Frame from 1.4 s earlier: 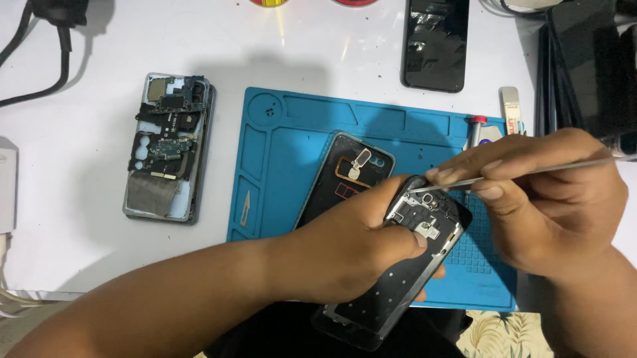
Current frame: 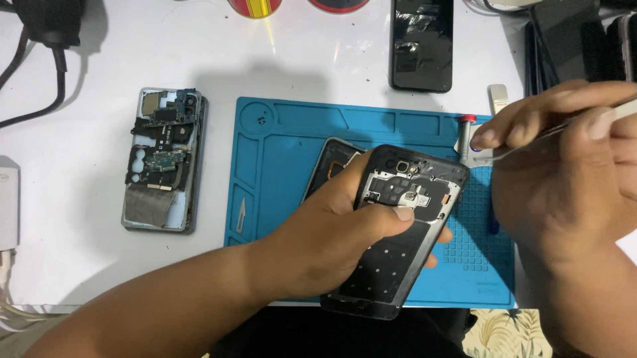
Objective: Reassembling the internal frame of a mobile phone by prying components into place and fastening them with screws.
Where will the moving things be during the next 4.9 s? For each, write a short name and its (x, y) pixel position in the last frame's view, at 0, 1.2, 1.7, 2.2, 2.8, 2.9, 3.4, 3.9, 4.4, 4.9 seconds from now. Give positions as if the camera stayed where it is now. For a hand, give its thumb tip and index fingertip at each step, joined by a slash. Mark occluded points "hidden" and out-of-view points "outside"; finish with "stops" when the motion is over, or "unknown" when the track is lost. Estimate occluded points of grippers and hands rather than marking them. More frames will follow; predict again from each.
black phone with exposed inner frame: (398, 233) (396, 228) (398, 222) (397, 226) (408, 233) (408, 233) (407, 232) (405, 239) (398, 245) (403, 247)
curved metal tweezers: (557, 129) (478, 157) (468, 134) (464, 149) (540, 118) (549, 146) (517, 166) (494, 164) (491, 181) (499, 174)
left hand: (409, 211)/(425, 174) (408, 212)/(428, 148) (392, 175)/(416, 129) (385, 204)/(407, 170) (407, 201)/(422, 198) (409, 200)/(423, 199) (405, 204)/(422, 191) (409, 204)/(423, 198) (409, 207)/(402, 223) (417, 204)/(428, 154)
right hand: (593, 118)/(556, 104) (440, 176)/(426, 175) (431, 172)/(417, 160) (432, 181)/(417, 172) (610, 110)/(541, 99) (614, 143)/(555, 114) (468, 165)/(486, 155) (439, 169)/(453, 159) (435, 182)/(441, 174) (443, 167)/(455, 160)

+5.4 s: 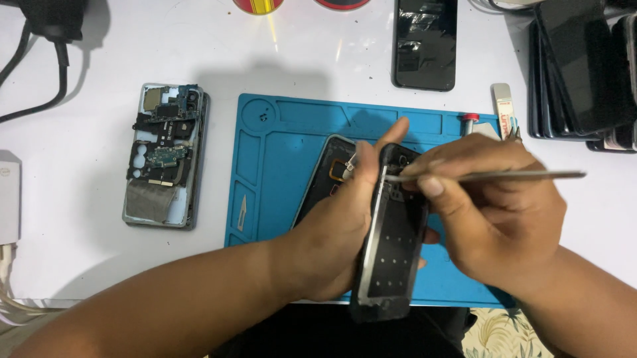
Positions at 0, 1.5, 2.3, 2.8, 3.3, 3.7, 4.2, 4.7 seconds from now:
black phone with exposed inner frame: (391, 234) (387, 233) (383, 223) (374, 197) (350, 169) (340, 165) (327, 154) (352, 174)
curved metal tweezers: (488, 176) (502, 189) (479, 198) (438, 229) (438, 251) (439, 286) (418, 306) (422, 302)
left hand: (362, 140)/(404, 121) (358, 144)/(435, 134) (342, 129)/(430, 126) (352, 121)/(385, 99) (305, 105)/(333, 70) (291, 107)/(318, 64) (271, 124)/(291, 78) (312, 134)/(332, 91)
right hand: (428, 179)/(441, 170) (429, 195)/(429, 190) (413, 210)/(421, 198) (391, 235)/(388, 226) (393, 252)/(386, 244) (398, 268)/(383, 257) (367, 254)/(371, 257) (382, 257)/(372, 245)

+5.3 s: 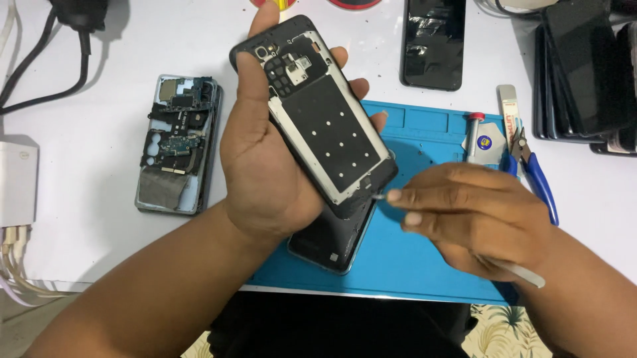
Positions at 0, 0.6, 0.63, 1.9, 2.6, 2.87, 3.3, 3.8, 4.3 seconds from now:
black phone with exposed inner frame: (314, 116) (318, 101) (323, 100) (447, 144) (440, 146) (432, 154) (428, 146) (424, 170) (416, 174)
curved metal tweezers: (473, 254) (538, 131) (507, 130) (562, 101) (606, 101) (614, 114) (634, 103) (610, 120) (549, 117)
left hand: (243, 68)/(273, 6) (236, 64)/(268, 2) (240, 64)/(292, 10) (417, 179)/(438, 126) (412, 176)/(436, 122) (405, 175)/(427, 136) (401, 170)/(423, 130) (405, 176)/(428, 141) (402, 170)/(418, 143)
right hand: (421, 224)/(412, 224) (480, 147)/(462, 132) (468, 150)/(445, 137) (472, 130)/(513, 106) (632, 86)/(562, 54) outside/(608, 92) (623, 99)/(624, 79) (537, 130)/(544, 116) (490, 137)/(490, 119)

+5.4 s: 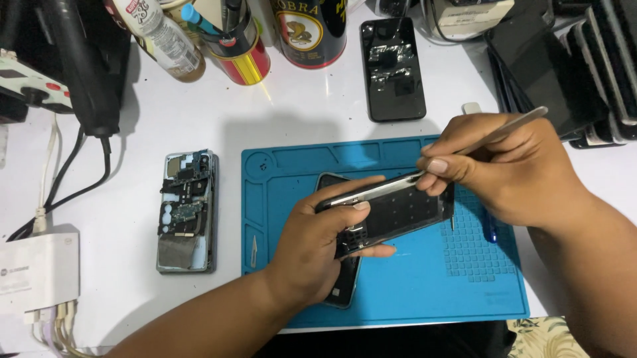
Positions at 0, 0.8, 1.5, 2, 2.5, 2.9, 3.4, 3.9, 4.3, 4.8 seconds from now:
black phone with exposed inner frame: (388, 212) (398, 225) (394, 220) (393, 216) (401, 207) (403, 206) (403, 206) (405, 203) (400, 207) (401, 208)
curved metal tweezers: (478, 144) (436, 180) (436, 182) (438, 180) (434, 191) (431, 196) (430, 206) (436, 205) (434, 212) (436, 203)
left hand: (368, 202)/(386, 180) (402, 222)/(408, 203) (398, 213)/(404, 177) (396, 211)/(402, 175) (397, 218)/(399, 179) (397, 217)/(400, 175) (399, 220)/(402, 175) (395, 227)/(400, 170) (399, 231)/(400, 169) (395, 226)/(399, 171)
right hand: (431, 168)/(424, 158) (392, 202)/(381, 187) (390, 197)/(383, 186) (389, 192)/(384, 181) (380, 208)/(375, 198) (372, 212)/(371, 215) (374, 221)/(371, 212) (378, 218)/(375, 207) (379, 222)/(374, 211) (378, 207)/(378, 201)

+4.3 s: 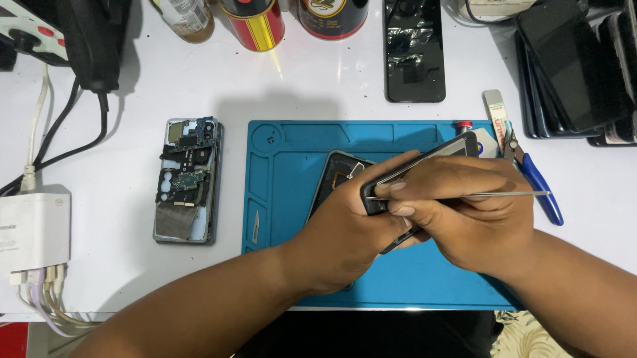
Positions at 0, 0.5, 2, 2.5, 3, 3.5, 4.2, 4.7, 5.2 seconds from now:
black phone with exposed inner frame: (418, 191) (419, 192) (549, 117) (417, 229) (410, 234) (517, 184) (582, 165) (565, 175) (551, 190)
curved metal tweezers: (460, 196) (462, 187) hidden (448, 222) (433, 251) (606, 188) outside outside outside
black phone back cover with small parts: (335, 179) (335, 179) (340, 228) (332, 224) stops
left hand: (417, 215)/(419, 152) (413, 209)/(417, 154) (359, 173)/(374, 167) (323, 169)/(343, 167) (343, 159)/(339, 175) (398, 222)/(397, 207) (395, 218)/(426, 231) (363, 141)/(381, 146) (428, 269)/(417, 182)
right hand: (399, 203)/(395, 192) (399, 188)/(399, 181) (575, 118)/(593, 98) (430, 241)/(431, 230) (420, 256)/(442, 188) (544, 203)/(543, 167) (620, 181)/(604, 159) (601, 192)/(575, 154) (591, 207)/(564, 169)

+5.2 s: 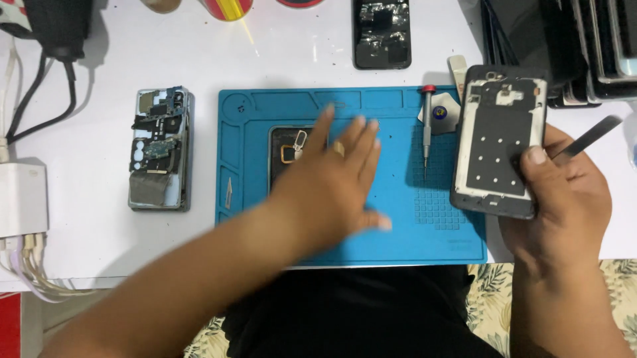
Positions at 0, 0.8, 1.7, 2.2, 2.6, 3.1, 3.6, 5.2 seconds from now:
black phone with exposed inner frame: (499, 141) (503, 140) (496, 137) (499, 139) (448, 159) (380, 195) (376, 197) (373, 198)
curved metal tweezers: (582, 142) (588, 143) (580, 139) (573, 149) (516, 154) (411, 201) (396, 214) hidden
left hand: (390, 224)/(380, 143) (410, 313)/(410, 212) outside/(469, 322) (439, 299)/(411, 185) outside (375, 258)/(366, 227) (372, 267)/(362, 230) (369, 267)/(360, 228)
right hand: (529, 153)/(513, 123) (534, 153)/(516, 121) (529, 148)/(508, 123) (530, 150)/(517, 121) (474, 169)/(476, 140) (400, 215)/(412, 165) (394, 228)/(409, 164) (475, 167)/(490, 140)

